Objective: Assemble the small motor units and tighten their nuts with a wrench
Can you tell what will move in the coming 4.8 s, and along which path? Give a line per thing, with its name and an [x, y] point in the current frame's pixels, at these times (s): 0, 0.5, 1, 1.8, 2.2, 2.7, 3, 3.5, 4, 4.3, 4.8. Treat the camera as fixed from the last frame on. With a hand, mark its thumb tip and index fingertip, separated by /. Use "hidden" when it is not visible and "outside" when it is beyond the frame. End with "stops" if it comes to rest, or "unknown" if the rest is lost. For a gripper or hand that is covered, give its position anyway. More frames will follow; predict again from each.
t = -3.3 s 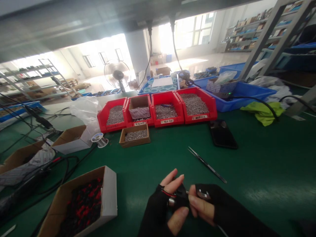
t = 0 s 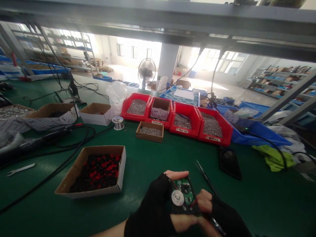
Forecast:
small black motor unit with circuit board and cable: [182, 196] [170, 178] [168, 174] [170, 174] [169, 173] [170, 174] [169, 174] [169, 175] stops
large silver open-ended wrench: hidden [239, 184] [220, 189] [197, 194] [194, 201] [199, 195] [185, 209] [198, 201] [198, 199] [200, 197] [205, 199]
left hand: [194, 223]/[184, 176] [174, 176]/[175, 169] [172, 174]/[170, 166] [174, 176]/[169, 162] [175, 177]/[169, 161] [175, 177]/[172, 164] [173, 175]/[170, 164] [174, 176]/[172, 165] [174, 177]/[171, 165] [175, 178]/[171, 163] [175, 180]/[171, 164]

